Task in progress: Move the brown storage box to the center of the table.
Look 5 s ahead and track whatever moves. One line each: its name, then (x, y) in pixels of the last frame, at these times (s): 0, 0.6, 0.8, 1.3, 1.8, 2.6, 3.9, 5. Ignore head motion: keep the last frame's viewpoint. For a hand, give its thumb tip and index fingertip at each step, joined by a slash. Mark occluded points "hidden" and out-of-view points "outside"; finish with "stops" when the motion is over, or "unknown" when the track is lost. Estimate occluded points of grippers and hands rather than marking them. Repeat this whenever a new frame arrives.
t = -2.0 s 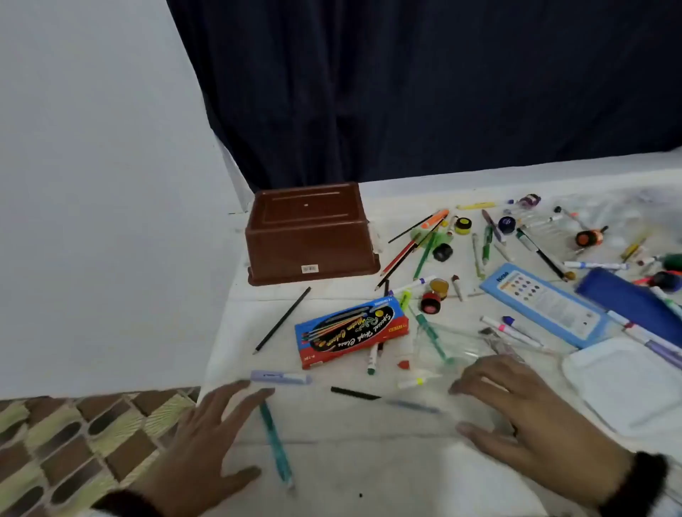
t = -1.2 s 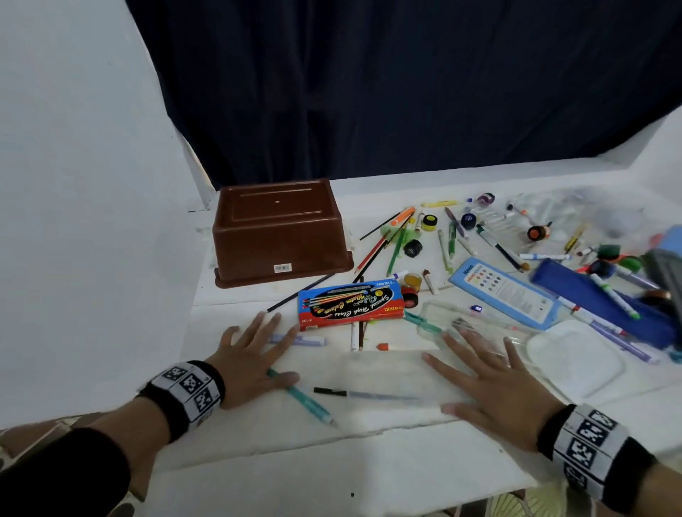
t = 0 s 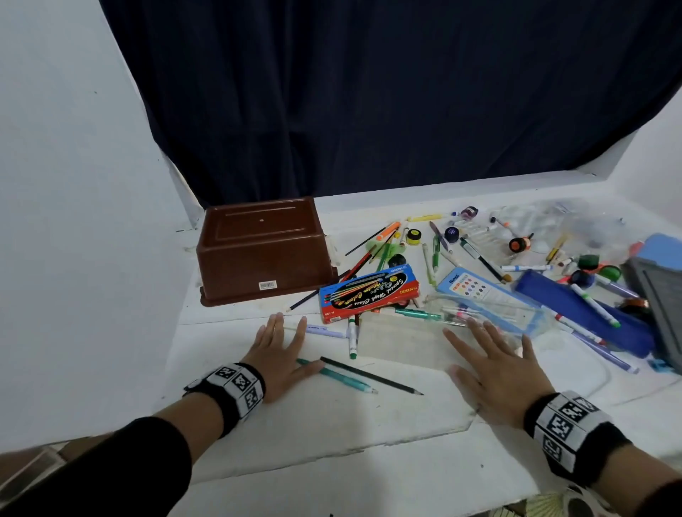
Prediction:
transparent plastic box: (416, 337) (450, 329) (465, 327) (477, 330) stops
red and blue colored pencil box: (369, 293) (382, 269) stops
teal pen: (339, 376) (417, 375) (436, 376) (434, 376) (421, 373) (443, 365) stops
dark green pencil: (371, 376) (442, 370) (456, 369) (442, 367) (418, 358) (464, 360) stops
lavender marker: (320, 332) (392, 341) (409, 340) (408, 339) (408, 339) (406, 344) stops
white marker with green cap: (353, 337) (393, 332) (407, 330) (399, 327) stops
dark blue pencil: (307, 298) (307, 298) (307, 298) (307, 298) (343, 276) (355, 273) stops
light blue marker case with color chart: (490, 300) (494, 286) stops
dark blue pencil pouch: (584, 311) (590, 305) (559, 288) stops
left hand: (323, 363)/(305, 318) (405, 359)/(385, 310) (422, 357)/(401, 309) (365, 313)/(349, 283) (357, 306)/(352, 303) (413, 338)/(409, 315) (262, 283)/(264, 268) (210, 271)/(153, 230)
right hand: (459, 365)/(449, 328) (501, 352)/(484, 309) (527, 351)/(502, 306) (482, 343)/(462, 331) (468, 398)/(440, 387) (538, 389)/(508, 370) (353, 225)/(350, 229) (313, 234)/(336, 207)

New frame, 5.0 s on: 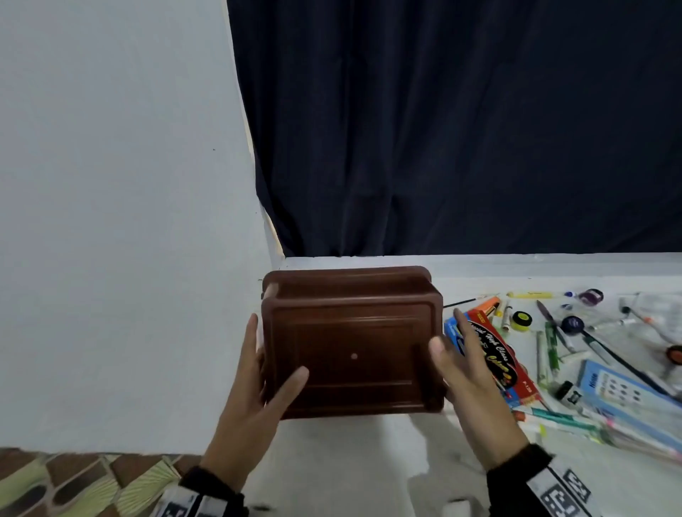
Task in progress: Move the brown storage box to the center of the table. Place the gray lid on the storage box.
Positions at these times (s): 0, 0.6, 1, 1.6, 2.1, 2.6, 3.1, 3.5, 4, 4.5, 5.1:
brown storage box: (353, 343) (357, 397) (368, 496) (366, 494) (314, 485) stops
left hand: (305, 368)/(251, 311) (278, 460)/(255, 403) outside outside outside outside outside outside outside outside outside
right hand: (435, 341)/(458, 301) (465, 430)/(474, 395) outside/(560, 501) outside outside outside outside outside outside outside outside

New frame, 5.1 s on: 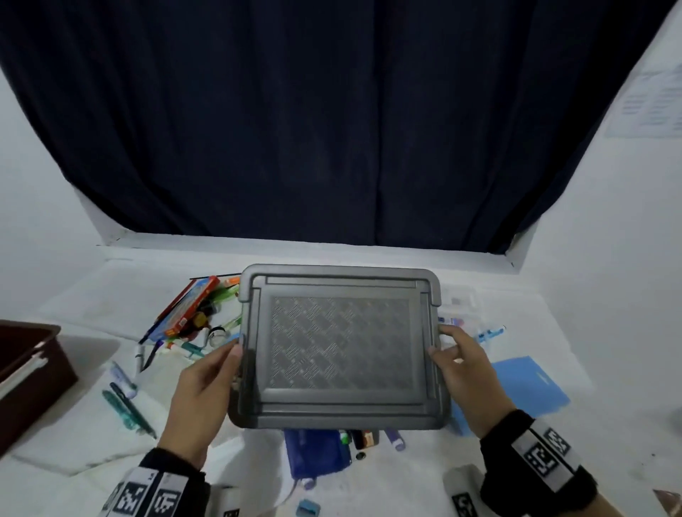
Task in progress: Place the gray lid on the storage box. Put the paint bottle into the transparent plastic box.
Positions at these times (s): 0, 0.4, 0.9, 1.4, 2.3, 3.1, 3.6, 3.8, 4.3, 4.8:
gray lid: (339, 348) (263, 313) (165, 286) (112, 229) (110, 297) (130, 328) (100, 318) stops
transparent plastic box: (170, 384) (170, 384) (170, 384) (170, 384) (170, 384) (170, 384) (170, 384) (170, 384) (186, 404) (218, 407)
white plastic lid: (250, 469) (250, 469) (250, 469) (250, 469) (250, 469) (250, 469) (250, 469) (250, 469) (232, 483) (236, 484)
left hand: (238, 348)/(248, 336) (75, 318)/(133, 318) outside outside outside outside outside outside (156, 433)/(192, 392) (190, 425)/(231, 382)
right hand: (430, 348)/(428, 332) (340, 311)/(328, 303) (199, 272)/(181, 259) (86, 221)/(89, 196) (24, 276)/(39, 275) (0, 327)/(23, 309) (13, 363)/(31, 329) (89, 408)/(101, 383) (203, 508)/(227, 450) (223, 510)/(244, 421)

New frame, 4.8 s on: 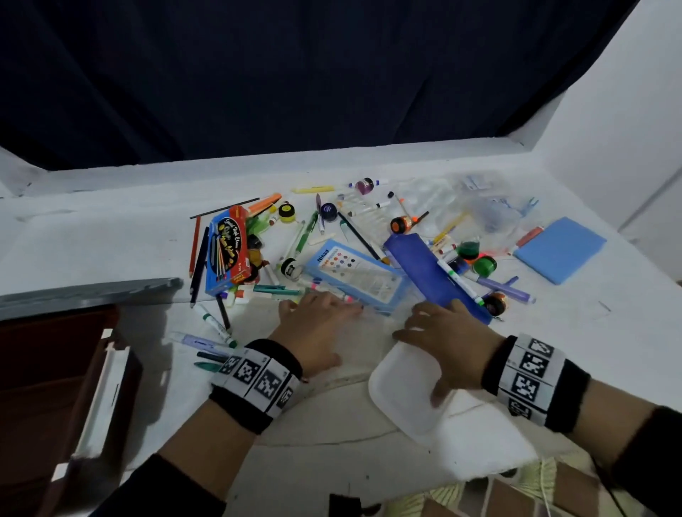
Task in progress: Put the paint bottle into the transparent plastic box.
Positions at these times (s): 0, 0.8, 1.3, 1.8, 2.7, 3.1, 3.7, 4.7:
transparent plastic box: (330, 336) (299, 339) (296, 338) (344, 320) (294, 231) (325, 321) (354, 365) (348, 355)
white plastic lid: (410, 386) (470, 250) (530, 292) stops
teal pen: (209, 367) (209, 367) (209, 367) (209, 367) (209, 367) (209, 367) (209, 367) (255, 382)
dark green pencil: (213, 357) (213, 357) (213, 357) (213, 357) (213, 357) (213, 357) (213, 357) (242, 367)
left hand: (343, 356)/(362, 304) (347, 354)/(361, 303) (380, 354)/(400, 305) (381, 342)/(394, 275) (241, 250)/(210, 213) (280, 329)/(269, 292) (365, 417)/(328, 355) (261, 392)/(274, 367)
right hand: (431, 406)/(393, 334) (528, 247)/(522, 242) (554, 301)/(553, 284) (409, 296)/(390, 277) (399, 214)/(386, 226) (399, 327)/(392, 345) (439, 356)/(414, 330) (415, 397)/(380, 326)

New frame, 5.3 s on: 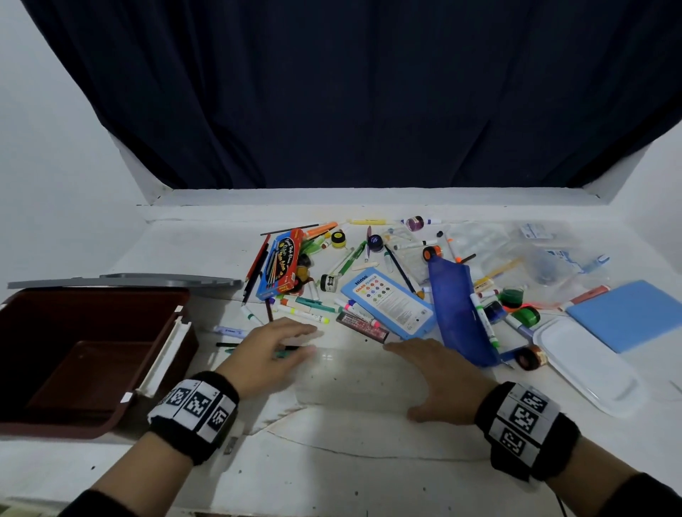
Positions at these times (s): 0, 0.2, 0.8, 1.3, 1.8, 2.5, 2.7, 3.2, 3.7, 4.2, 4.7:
red and blue colored pencil box: (280, 262) (280, 262) (280, 262) (280, 262) (280, 262) (282, 250) (283, 250) (263, 249) (279, 254) (274, 255) (265, 283)
red paint bottle: hidden hidden hidden hidden hidden (293, 276) (293, 276) (293, 276) (293, 276) (296, 279) (315, 275)
white paint bottle with black cap: (329, 284) (329, 284) (329, 284) (329, 284) (329, 284) (329, 284) (329, 284) (325, 283) (342, 275) (363, 279) (377, 290)
teal pen: (237, 351) (266, 350) stops
dark green pencil: (250, 345) (276, 342) stops
left hand: (316, 351)/(321, 327) (332, 413)/(339, 346) (329, 413)/(335, 352) (328, 411)/(338, 353) (331, 415)/(339, 352) (306, 283)/(301, 257) (300, 285)/(302, 264) (271, 271)/(269, 264) (286, 277)/(284, 270) (302, 287)/(291, 275) (327, 286)/(317, 273)
right hand: (400, 412)/(384, 340) (405, 414)/(401, 344) (408, 418)/(406, 354) (416, 420)/(406, 352) (418, 423)/(403, 347) (356, 306)/(358, 277) (340, 290)/(335, 269) (325, 279)/(313, 274) (340, 279)/(333, 273) (360, 284)/(355, 279) (376, 299)/(371, 272)

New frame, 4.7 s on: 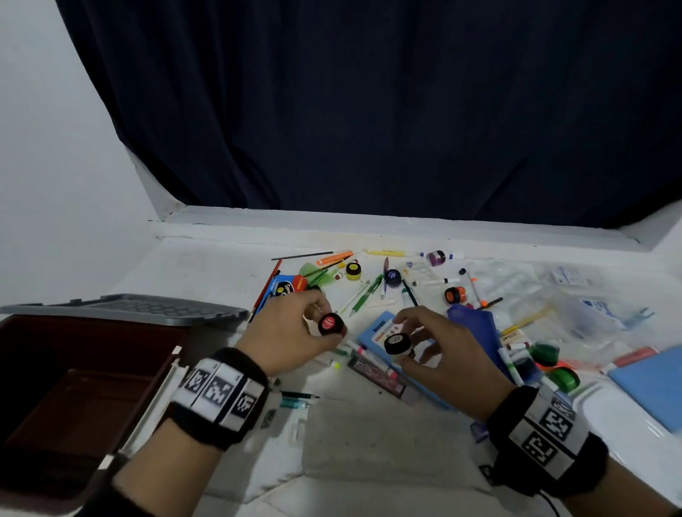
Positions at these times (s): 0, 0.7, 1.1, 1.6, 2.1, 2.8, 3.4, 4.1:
red paint bottle: (330, 324) (320, 451) (317, 453) (319, 452) (319, 452) (319, 452) (319, 452) hidden
white paint bottle with black cap: (399, 344) (350, 448) (347, 454) (348, 454) (348, 454) (348, 454) (348, 454) hidden
brown paint bottle: (571, 433) (571, 433) (571, 433) (571, 433) (571, 433) (579, 432) (555, 394) (387, 431)
light green paint bottle: (562, 379) (562, 379) (562, 379) (562, 379) (562, 379) (565, 376) (561, 367) (460, 411)
left hand: (343, 337)/(332, 320) (325, 467)/(335, 431) (328, 466)/(335, 431) (349, 453)/(355, 412) (494, 395)/(499, 379) (598, 434)/(584, 416) (570, 407)/(574, 373) (406, 445)/(403, 417)
right hand: (398, 357)/(394, 326) (343, 466)/(342, 440) (343, 467)/(336, 442) (365, 437)/(363, 410) (597, 393)/(587, 380) (590, 379)/(573, 376) (578, 371)/(564, 360) (464, 430)/(459, 404)

